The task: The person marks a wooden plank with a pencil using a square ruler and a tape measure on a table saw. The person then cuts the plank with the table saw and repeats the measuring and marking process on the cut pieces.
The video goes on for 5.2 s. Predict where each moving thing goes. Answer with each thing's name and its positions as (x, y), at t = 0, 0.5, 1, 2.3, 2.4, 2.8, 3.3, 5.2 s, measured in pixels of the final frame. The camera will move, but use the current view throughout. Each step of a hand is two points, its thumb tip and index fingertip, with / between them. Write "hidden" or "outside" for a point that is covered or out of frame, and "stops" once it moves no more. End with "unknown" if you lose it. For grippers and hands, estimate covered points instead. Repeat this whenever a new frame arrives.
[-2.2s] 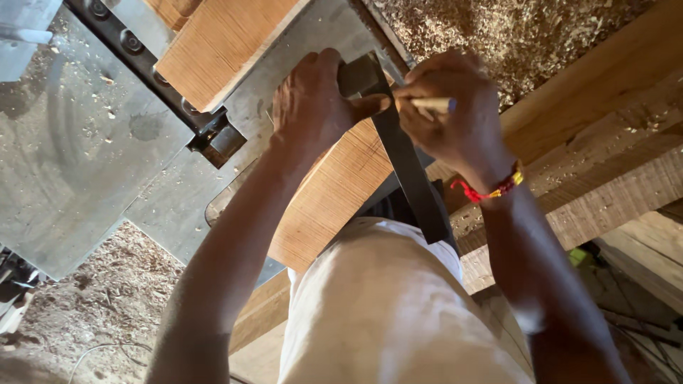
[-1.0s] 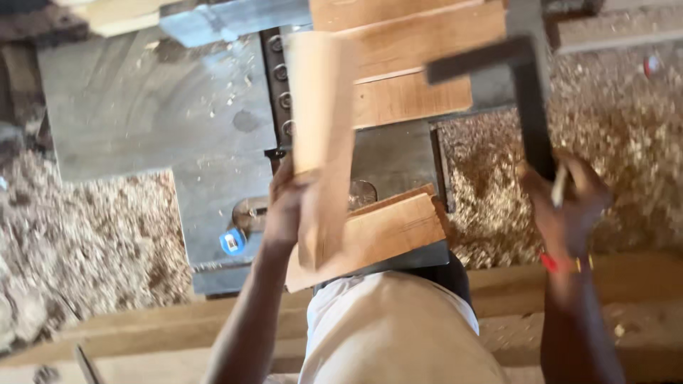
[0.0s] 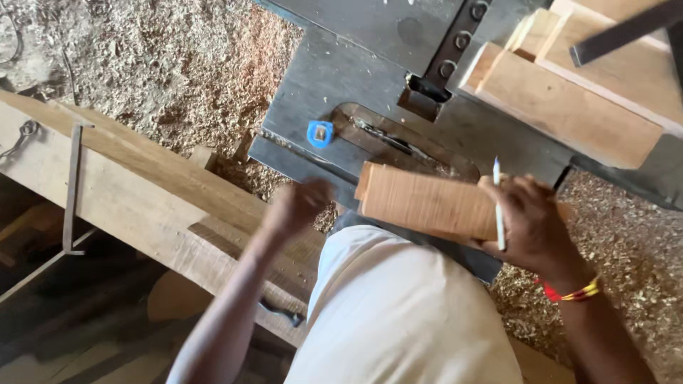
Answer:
white pen with blue end: (498, 205) (483, 214) (463, 257) (583, 293) (583, 292) (574, 282) (572, 282) hidden
blue tape measure: (319, 133) (322, 122) (435, 234) (404, 204) (403, 204) (401, 205) (401, 207) (315, 126)
short wooden plank: (454, 208) (454, 212) (485, 213) (458, 221) (457, 222) (455, 220) (452, 219) (434, 210)
left hand: (332, 206)/(338, 193) (334, 124)/(331, 113) (438, 260)/(449, 201) (411, 197)/(409, 191) (411, 198)/(409, 192) (413, 198)/(408, 193) (413, 199)/(407, 194) (330, 119)/(327, 117)
right hand: (471, 243)/(488, 180) (452, 231)/(480, 187) (436, 252)/(446, 229) (551, 264)/(554, 258) (550, 262)/(555, 256) (542, 253)/(547, 249) (536, 258)/(543, 252) unknown

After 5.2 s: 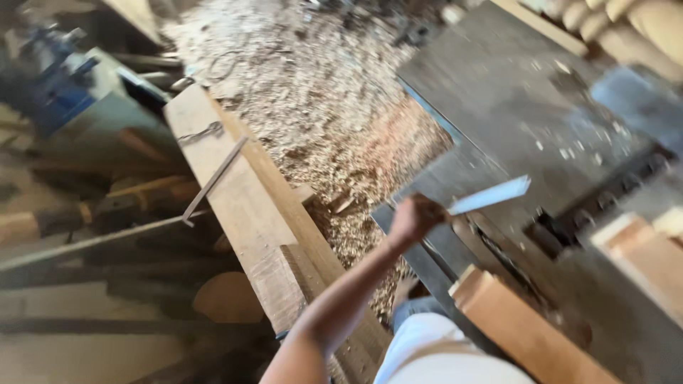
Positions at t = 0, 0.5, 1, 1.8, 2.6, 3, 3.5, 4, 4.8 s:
blue tape measure: (435, 215) (457, 218) (440, 219) stops
left hand: (449, 216)/(446, 212) (478, 231)/(472, 200) (590, 352)/(591, 351) outside/(632, 382) outside/(620, 374) outside/(609, 363) outside outside outside/(609, 376)

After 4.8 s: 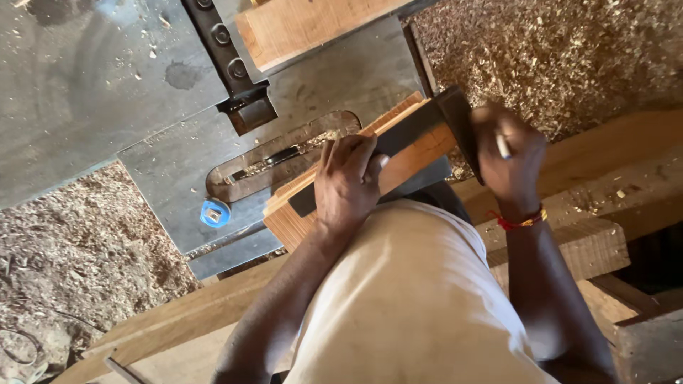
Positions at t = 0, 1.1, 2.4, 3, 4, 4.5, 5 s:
black metal try square: (411, 128) (409, 130) (425, 150) (423, 149) (412, 162) (417, 159) (426, 153)
white pen with blue end: (502, 145) (447, 166) (518, 139) (521, 142) (428, 171) (442, 151) (504, 143)
left hand: (384, 159)/(375, 139) (377, 150)/(374, 140) (400, 191)/(389, 162) (403, 188)/(391, 164) (401, 186)/(392, 165) (400, 186)/(391, 166) (405, 188)/(390, 164)
right hand: (482, 105)/(487, 91) (428, 161)/(438, 141) (487, 133)/(488, 133) (491, 132)/(493, 134) (415, 158)/(422, 148) (433, 133)/(439, 144) (475, 140)/(480, 130)

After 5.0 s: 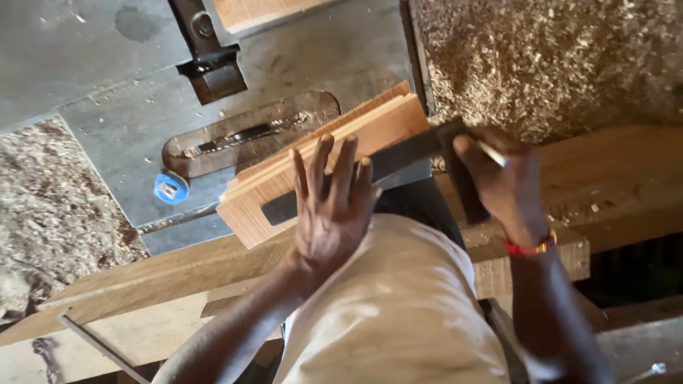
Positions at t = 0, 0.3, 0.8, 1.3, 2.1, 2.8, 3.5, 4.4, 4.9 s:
black metal try square: (406, 153) (408, 154) (401, 139) (402, 135) (399, 132) (407, 125) (376, 123) (394, 149) (397, 154)
white pen with blue end: (489, 151) (491, 197) (483, 193) (530, 181) (487, 122) (474, 156) (542, 215) (457, 162) (435, 137)
left hand: (378, 189)/(364, 161) (402, 171)/(379, 124) (425, 149)/(373, 77) (422, 151)/(372, 77) (422, 150)/(374, 75) (434, 157)/(389, 75) (349, 71)/(327, 72) (396, 120)/(346, 75) (399, 119)/(345, 80)
right hand: (460, 144)/(467, 133) (455, 182)/(451, 185) (456, 176)/(443, 175) (488, 149)/(484, 138) (445, 130)/(442, 116) (440, 160)/(443, 135) (529, 178)/(504, 176) (437, 150)/(440, 134) (414, 147)/(425, 144)

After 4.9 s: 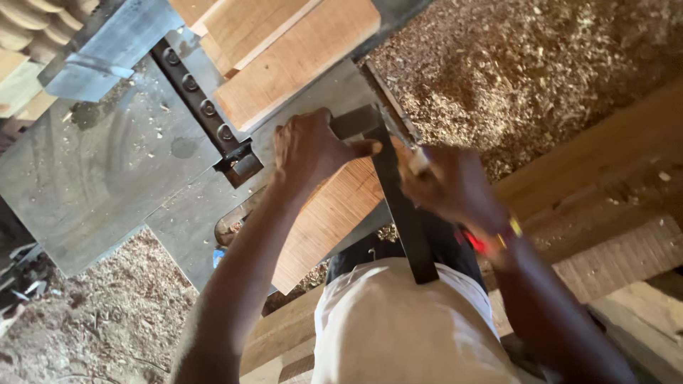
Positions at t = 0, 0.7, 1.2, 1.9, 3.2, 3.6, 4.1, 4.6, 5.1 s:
black metal try square: (393, 181) (418, 118) outside outside outside stops
white pen with blue end: (414, 158) (482, 189) (489, 58) outside (362, 237) (395, 188) (403, 111) (447, 131) (437, 133)
blue tape measure: (219, 257) (219, 257) (219, 257) (219, 257) (225, 299) (313, 281) (309, 259) stops
short wooden plank: (299, 61) (299, 61) (293, 75) (252, 174) (269, 270) (320, 218) (336, 208) (332, 213) (329, 212)
left hand: (380, 153)/(332, 137) (365, 86)/(329, 69) (301, 136)/(247, 78) (265, 271)/(283, 239) (210, 314)/(215, 266) (321, 271)/(302, 260) (316, 237)/(305, 243) stops
right hand: (398, 172)/(408, 167) (453, 196)/(470, 155) (458, 65)/(476, 28) (313, 6)/outside (324, 257)/(318, 226) (373, 220)/(378, 210) (378, 128)/(377, 111) (408, 146)/(402, 136) (401, 144)/(393, 137)

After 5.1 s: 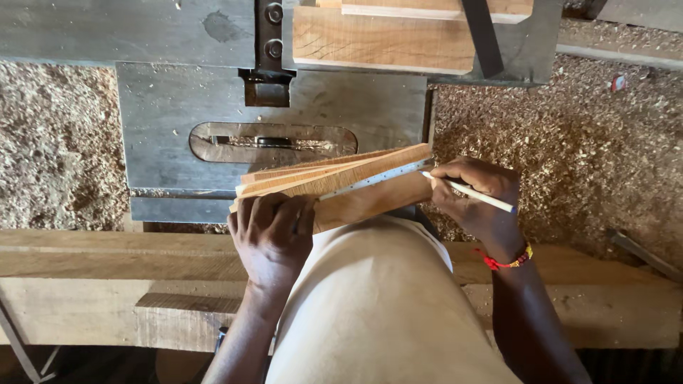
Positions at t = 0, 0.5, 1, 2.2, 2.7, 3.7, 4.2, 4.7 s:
black metal try square: (480, 30) (480, 30) (480, 30) outside (387, 183) (402, 201) (407, 208) (405, 210)
white pen with blue end: (472, 192) (466, 194) (456, 197) hidden (413, 268) (446, 197) (456, 233) (430, 193)
blue tape measure: (297, 217) (299, 217) (300, 219) (188, 147) (182, 165) stops
left hand: (309, 203)/(303, 203) (311, 203)/(304, 204) (313, 202)/(303, 204) (212, 135)/(181, 125) (351, 133)/(348, 133) (394, 167)/(357, 138) stops
right hand: (437, 180)/(436, 170) (428, 186)/(428, 178) (419, 186)/(420, 179) (478, 145)/(515, 122) (386, 248)/(419, 228) (434, 191)/(439, 175) (428, 220)/(433, 208) (416, 180)/(421, 177)

